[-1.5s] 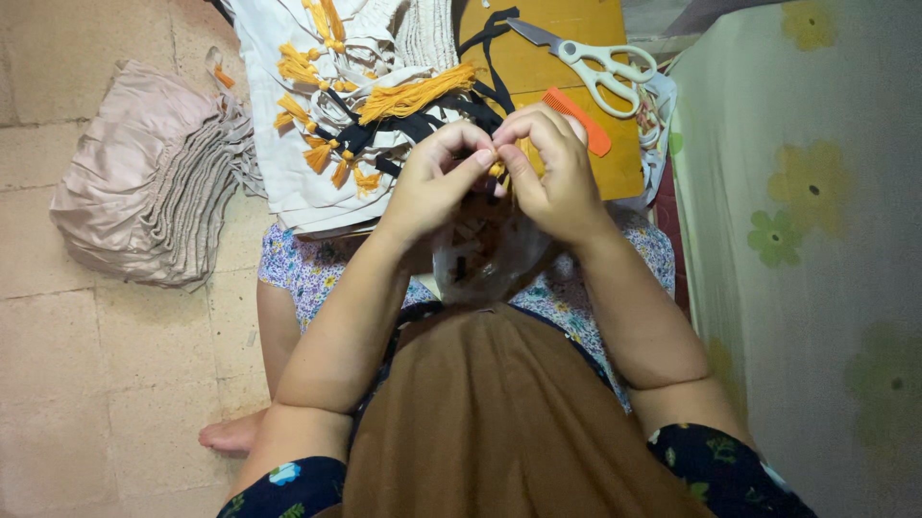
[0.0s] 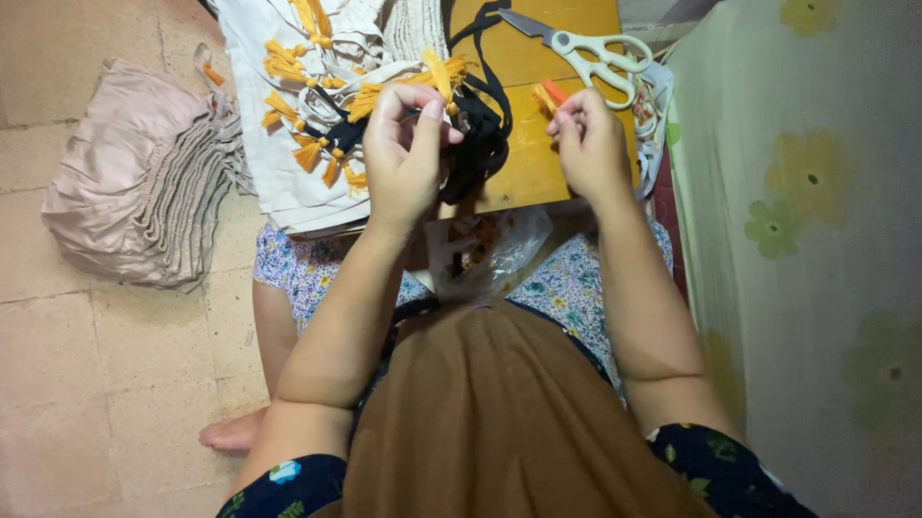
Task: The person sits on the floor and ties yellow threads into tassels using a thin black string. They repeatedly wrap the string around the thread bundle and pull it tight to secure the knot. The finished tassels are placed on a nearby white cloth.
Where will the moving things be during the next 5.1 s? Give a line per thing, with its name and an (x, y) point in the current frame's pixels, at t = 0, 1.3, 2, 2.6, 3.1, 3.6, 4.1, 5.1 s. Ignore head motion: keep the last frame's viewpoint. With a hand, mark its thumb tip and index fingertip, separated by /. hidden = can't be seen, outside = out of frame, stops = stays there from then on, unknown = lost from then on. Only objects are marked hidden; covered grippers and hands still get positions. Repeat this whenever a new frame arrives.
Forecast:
yellow thread tassel on black cord: (439, 79) (485, 119) (461, 136) (458, 122) (496, 143) (490, 144) (452, 154) (483, 186)
left hand: (435, 100)/(436, 110) (494, 128)/(486, 141) (477, 151)/(471, 163) (439, 118)/(462, 136) (482, 148)/(489, 164) (483, 153)/(486, 166) (439, 163)/(443, 176) (453, 120)/(493, 126)
right hand: (563, 116)/(558, 121) (533, 123)/(515, 106) (527, 126)/(528, 131) (557, 165)/(551, 158) (520, 127)/(509, 123) (502, 129)/(506, 139) (550, 132)/(550, 138) (485, 179)/(480, 163)

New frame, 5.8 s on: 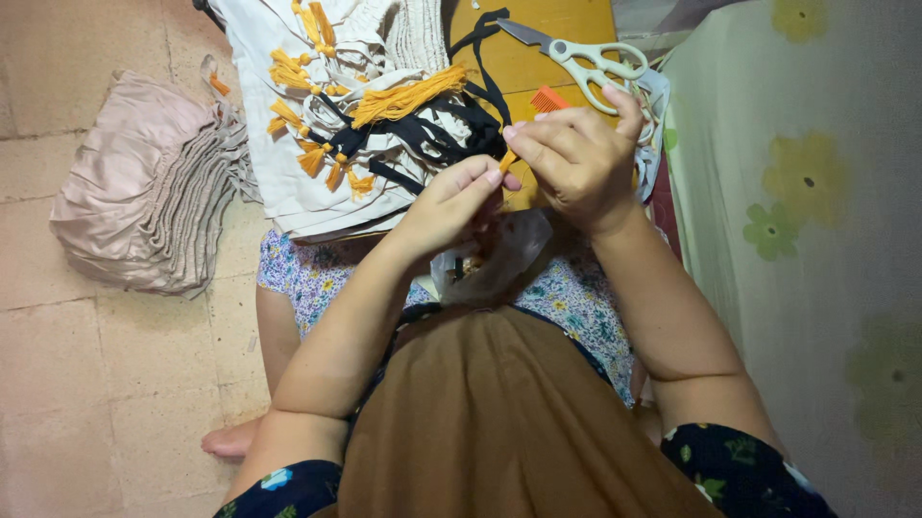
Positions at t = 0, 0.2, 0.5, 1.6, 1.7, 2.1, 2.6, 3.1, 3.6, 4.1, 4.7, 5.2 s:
yellow thread tassel on black cord: (507, 160) (507, 159) (467, 121) (472, 129) (476, 132) (456, 124) (478, 135) (492, 176) (487, 170) (486, 170) (488, 172) (484, 165)
left hand: (499, 171)/(514, 189) (499, 173)/(512, 194) (465, 138)/(492, 134) (476, 153)/(493, 153) (477, 158)/(491, 164) (450, 146)/(468, 165) (468, 151)/(478, 179) (480, 180)/(489, 204) (476, 173)/(489, 195) (479, 171)/(492, 192) (456, 174)/(469, 153) (474, 171)/(509, 173)
right hand: (520, 141)/(507, 136) (532, 130)/(515, 127) (486, 168)/(488, 164) (489, 174)/(486, 179) (491, 173)/(495, 178) (504, 180)/(512, 186) (511, 166)/(517, 143) (500, 152)/(492, 162) (500, 156)/(492, 151) (491, 163)/(482, 152) (493, 156)/(491, 143) (482, 159)/(478, 143)

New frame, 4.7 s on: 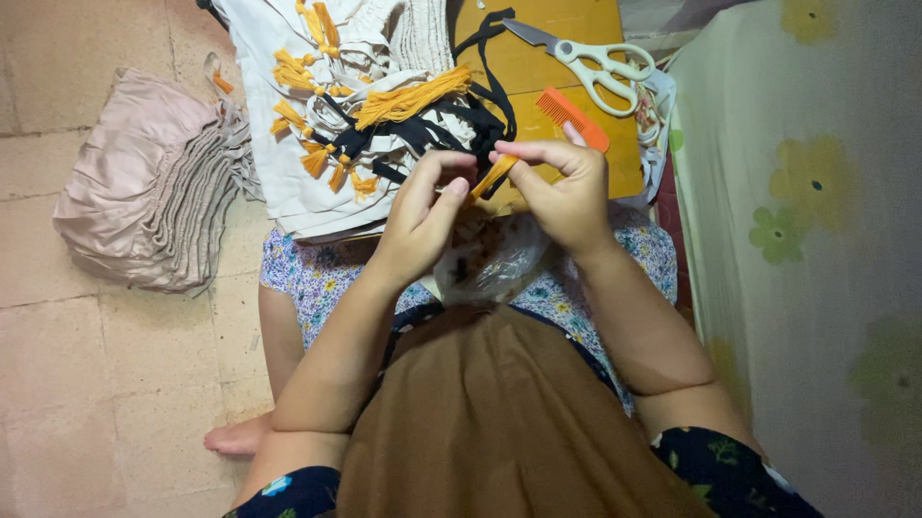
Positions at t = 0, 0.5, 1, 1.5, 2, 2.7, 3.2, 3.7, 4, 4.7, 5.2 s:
yellow thread tassel on black cord: (493, 176) (488, 168) (494, 177) (487, 165) (501, 155) (556, 144) (520, 161) (498, 166) (499, 172) stops
left hand: (460, 177)/(473, 156) (478, 175)/(513, 176) (490, 186)/(491, 203) (494, 177)/(492, 193) (390, 172)/(394, 167) (452, 150)/(442, 138) (477, 160)/(491, 169) (495, 177)/(493, 171) (499, 179)/(488, 179) (495, 180)/(492, 176) (503, 184)/(501, 182)
right hand: (497, 159)/(496, 146) (487, 162)/(483, 146) (494, 180)/(488, 168) (488, 167)/(486, 161) (517, 135)/(512, 134) (579, 126)/(573, 124) (541, 143)/(537, 139) (500, 164)/(499, 161) (501, 169)/(494, 169) (538, 168)/(517, 137) (511, 181)/(517, 177)

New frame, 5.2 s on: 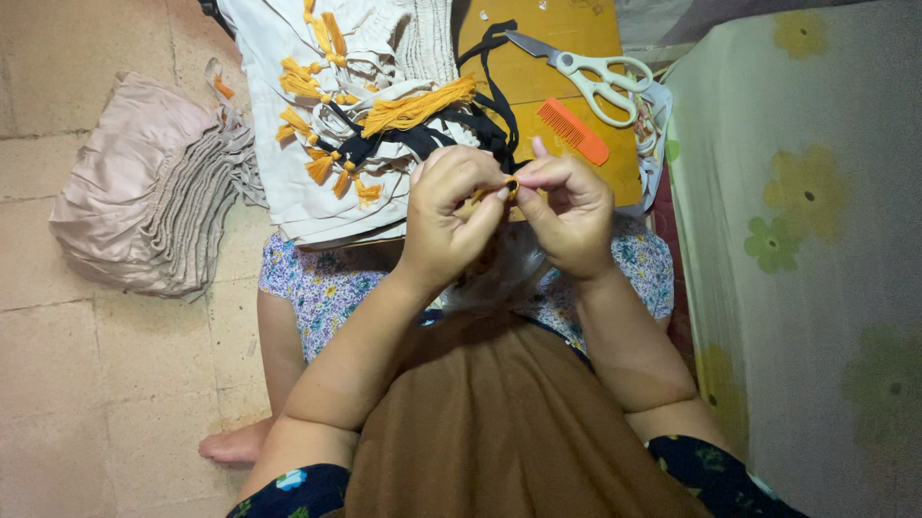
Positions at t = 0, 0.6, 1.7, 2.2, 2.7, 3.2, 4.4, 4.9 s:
yellow thread tassel on black cord: (509, 181) (515, 189) (510, 170) (492, 162) (497, 167) (525, 162) (518, 155) (494, 145)
single thin yellow thread: hidden hidden hidden hidden hidden hidden (582, 126) (517, 156)
left hand: (508, 191)/(506, 188) (506, 196)/(508, 191) (507, 174)/(501, 188) (485, 168)/(483, 181) (493, 167)/(490, 180) (519, 167)/(514, 173) (512, 156)/(505, 164) (486, 150)/(490, 162)
right hand: (515, 187)/(520, 183) (515, 203)/(518, 165) (514, 169)/(515, 175) (536, 183)/(535, 175) (538, 150)/(541, 150) (539, 138)/(537, 139) (587, 100)/(588, 100) (539, 141)/(533, 153)

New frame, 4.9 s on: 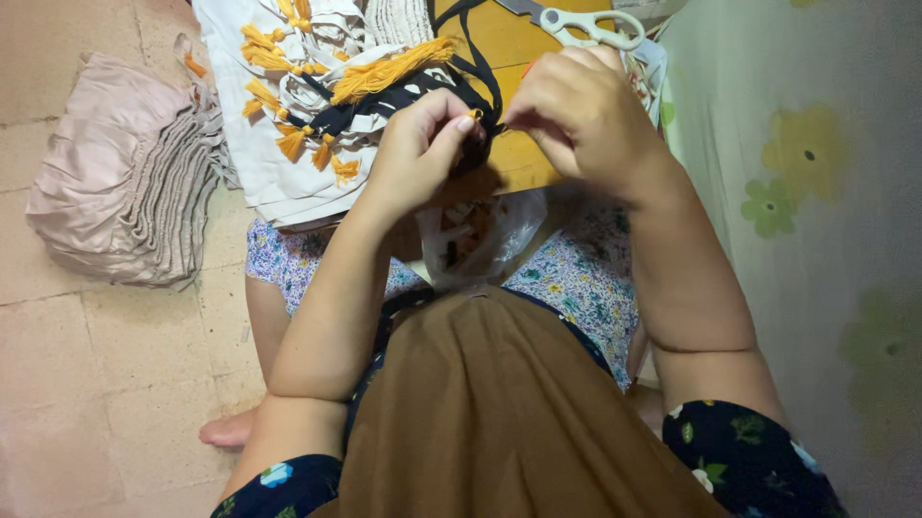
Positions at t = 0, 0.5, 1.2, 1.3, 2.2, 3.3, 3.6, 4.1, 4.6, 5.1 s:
yellow thread tassel on black cord: (474, 115) (481, 138) (475, 128) (473, 125) (473, 117) (488, 125) (477, 117) (468, 142) (475, 135) (464, 144)
single thin yellow thread: (497, 125) (480, 121) (474, 139) (474, 143) (473, 136) (476, 131) (477, 130) hidden hidden hidden
left hand: (466, 121)/(470, 134) (480, 139)/(473, 156) (466, 126)/(470, 139) (464, 120)/(468, 134) (465, 114)/(469, 129) (475, 119)/(482, 139) (457, 107)/(469, 130) (490, 157)/(465, 119) (471, 139)/(471, 137) (462, 122)/(473, 125)
right hand: (519, 108)/(513, 122) (485, 99)/(486, 104) (480, 144)/(477, 144) (477, 153)/(481, 151) (480, 140)/(471, 149) (483, 125)/(477, 122) (481, 133)/(485, 134) (483, 114)/(481, 119) (477, 117)/(475, 122) (475, 130)/(469, 128)

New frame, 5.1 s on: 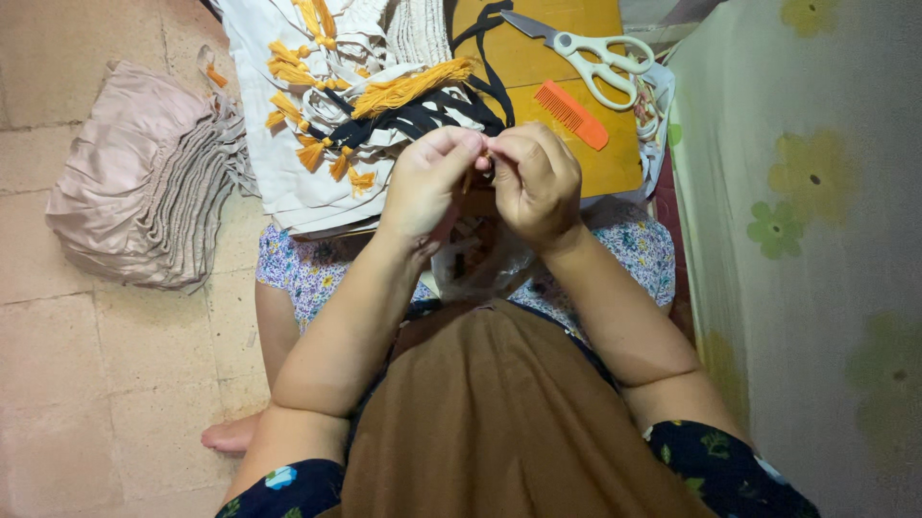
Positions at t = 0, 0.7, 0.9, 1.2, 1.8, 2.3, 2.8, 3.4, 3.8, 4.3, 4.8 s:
yellow thread tassel on black cord: (480, 158) (491, 173) (482, 178) (487, 178) (485, 178) (489, 187) (494, 189) (476, 191) (463, 189) (459, 189) (467, 177)
single thin yellow thread: hidden (494, 141) (494, 145) (494, 152) (493, 167) hidden hidden hidden hidden hidden hidden
left hand: (478, 137)/(488, 140) (492, 168)/(493, 172) (486, 175)/(486, 182) (489, 169)/(484, 171) (480, 168)/(481, 170) (490, 176)/(486, 182) (490, 179)/(487, 188) (462, 163)/(467, 180) (455, 167)/(455, 178) (452, 169)/(453, 160) (421, 163)/(432, 164)
right hand: (492, 145)/(486, 143) (493, 162)/(496, 159) (487, 178)/(492, 173) (491, 173)/(498, 172) (500, 171)/(500, 167) (507, 162)/(508, 160) (497, 172)/(495, 173) (499, 167)/(501, 184) (472, 186)/(477, 190) (464, 166)/(465, 171) (486, 148)/(481, 156)

